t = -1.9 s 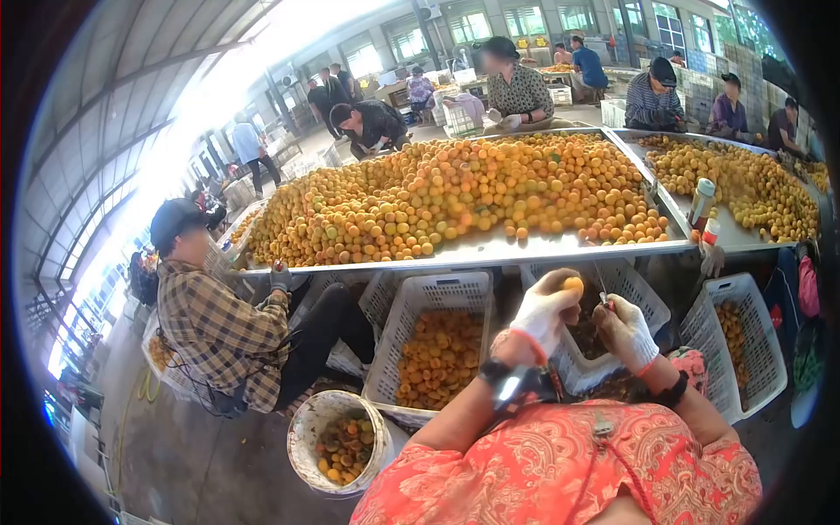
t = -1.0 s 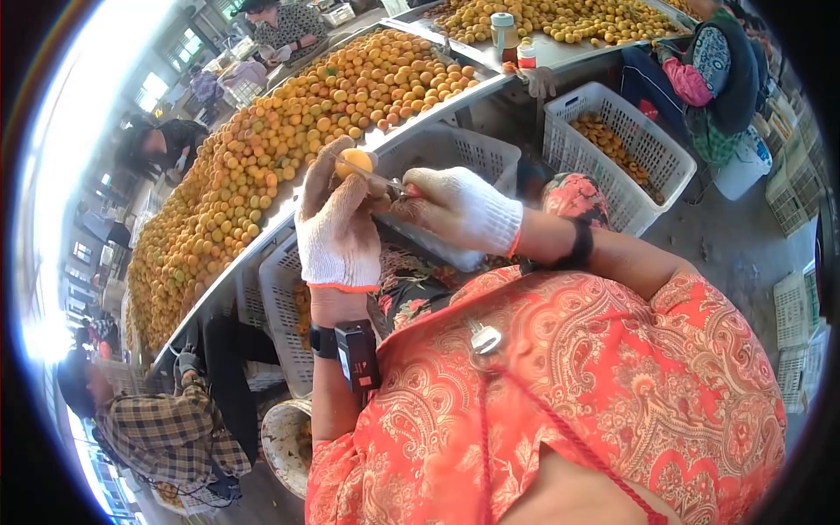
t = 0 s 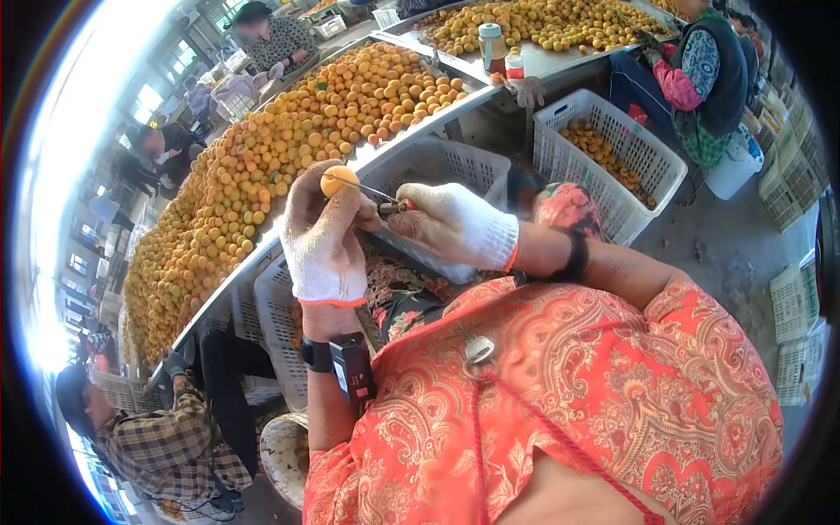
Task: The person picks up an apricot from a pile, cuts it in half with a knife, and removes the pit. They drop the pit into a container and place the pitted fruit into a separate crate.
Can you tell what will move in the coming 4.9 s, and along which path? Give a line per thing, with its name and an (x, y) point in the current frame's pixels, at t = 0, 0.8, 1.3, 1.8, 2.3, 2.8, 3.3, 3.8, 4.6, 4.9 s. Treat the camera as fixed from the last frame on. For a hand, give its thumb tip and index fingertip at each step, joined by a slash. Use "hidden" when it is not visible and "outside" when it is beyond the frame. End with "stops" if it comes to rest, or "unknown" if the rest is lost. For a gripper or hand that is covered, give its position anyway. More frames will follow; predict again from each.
red-handled curved knife: (388, 199) (402, 189) (403, 185) (404, 180) (424, 139) (423, 133) (424, 142) (425, 121) (388, 163) (390, 166)
orange apricot: (339, 182) (352, 162) (355, 164) (370, 164) (370, 169) (388, 176) (404, 184) (390, 197) hidden hidden
left hand: (349, 187)/(336, 165) (334, 156)/(346, 140) (367, 167)/(351, 143) (348, 161)/(374, 157) (371, 169)/(377, 156) (412, 174)/(414, 143) (388, 175)/(413, 164) (367, 175)/(392, 175) (379, 173)/(392, 173) (385, 174)/(398, 164)
right hand: (390, 225)/(407, 219) (404, 210)/(413, 207) (401, 209)/(416, 212) (406, 203)/(415, 201) (409, 156)/(417, 170) (407, 152)/(399, 157) (409, 163)/(407, 166) (404, 148)/(424, 153) (398, 192)/(394, 168) (401, 196)/(395, 179)

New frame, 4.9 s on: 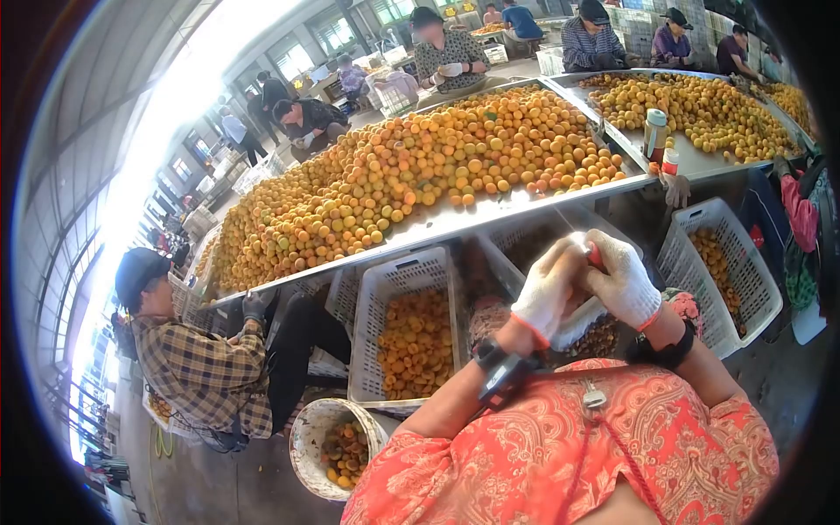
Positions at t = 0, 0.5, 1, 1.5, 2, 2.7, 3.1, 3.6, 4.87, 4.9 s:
red-handled curved knife: (580, 239) (600, 237) (600, 246) (594, 246) (586, 257) (606, 246) (631, 233) (622, 242) (624, 234) (624, 235)
orange apricot: hidden (583, 293) (586, 283) (584, 276) hidden hidden (612, 249) (618, 277) (607, 265) (606, 265)
left hand: (573, 243)/(583, 238) (581, 251)/(595, 259) (583, 253)/(598, 267) (580, 247)/(586, 265) (584, 256)/(591, 274) (600, 249)/(608, 265) (614, 246)/(615, 257) (618, 278)/(612, 282) (619, 274)/(616, 259) (618, 272)/(616, 257)
right hand: (581, 269)/(580, 252) (592, 268)/(586, 266) (592, 273)/(588, 271) (586, 274)/(585, 268) (585, 287)/(589, 276) (608, 281)/(603, 268) (620, 250)/(618, 248) (621, 250)/(616, 268) (615, 247)/(613, 259) (613, 248)/(612, 258)

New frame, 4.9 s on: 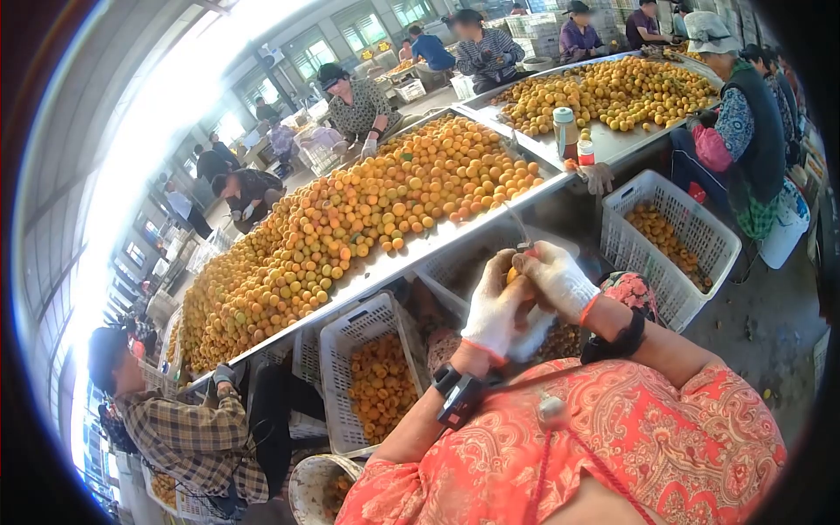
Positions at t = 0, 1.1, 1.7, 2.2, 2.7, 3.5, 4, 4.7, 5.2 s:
red-handled curved knife: (525, 241) (518, 234) (544, 250) (555, 257) (559, 246) (529, 244) (524, 250) (514, 253) (527, 251)
orange apricot: (514, 274) (443, 283) hidden hidden hidden hidden hidden hidden hidden
orange apricot: hidden hidden hidden (464, 212) (470, 197) (505, 227) (502, 232) (500, 231) (515, 228)
left hand: (527, 278)/(524, 264) (437, 277)/(445, 273) (360, 253)/(358, 250) (470, 221)/(464, 225) (468, 206)/(470, 189) (512, 240)/(503, 213) (511, 243)/(498, 217) (484, 223)/(493, 220) (508, 229)/(517, 230)
right hand: (516, 257)/(520, 267) (528, 255)/(525, 238) (548, 268)/(549, 263) (559, 272)/(561, 269) (559, 257)/(560, 258) (530, 269)/(540, 266) (524, 273)/(534, 273) (514, 274)/(530, 266) (525, 263)/(531, 242)

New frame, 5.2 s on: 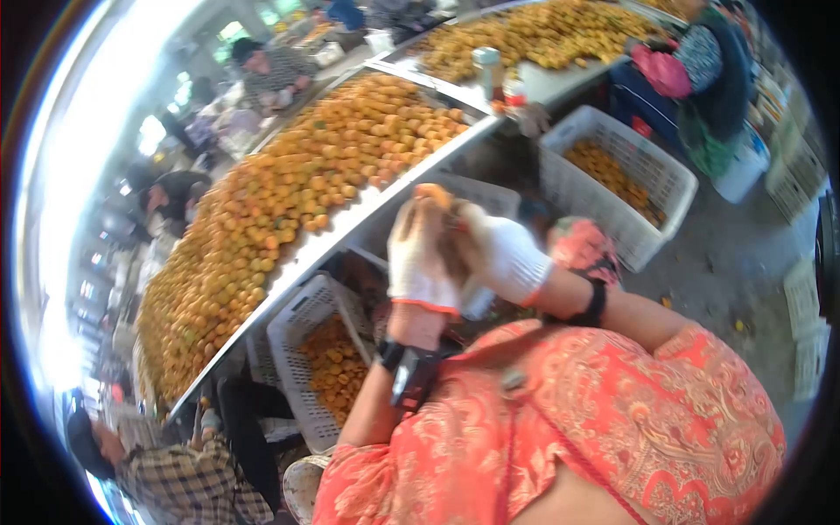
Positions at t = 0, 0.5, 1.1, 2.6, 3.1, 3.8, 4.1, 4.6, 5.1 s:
red-handled curved knife: (453, 220) (458, 207) (467, 185) (424, 170) (390, 179) (385, 234) (397, 218) (412, 196) (488, 150)
orange apricot: (432, 197) (431, 209) hidden hidden hidden hidden (437, 218) (453, 262) (432, 252)
left hand: (423, 200)/(436, 197) (412, 206)/(436, 202) (456, 222)/(464, 205) (434, 221)/(446, 223) (397, 220)/(421, 201) (401, 233)/(446, 227) (413, 219)/(445, 228) (441, 232)/(447, 226) (436, 249)/(438, 225)
right hand: (451, 236)/(456, 207) (460, 244)/(455, 221) (458, 206)/(463, 202) (418, 193)/(432, 206) (385, 209)/(422, 213) (391, 254)/(417, 233) (441, 156)/(437, 180) (420, 226)/(442, 211) (451, 178)/(470, 185)

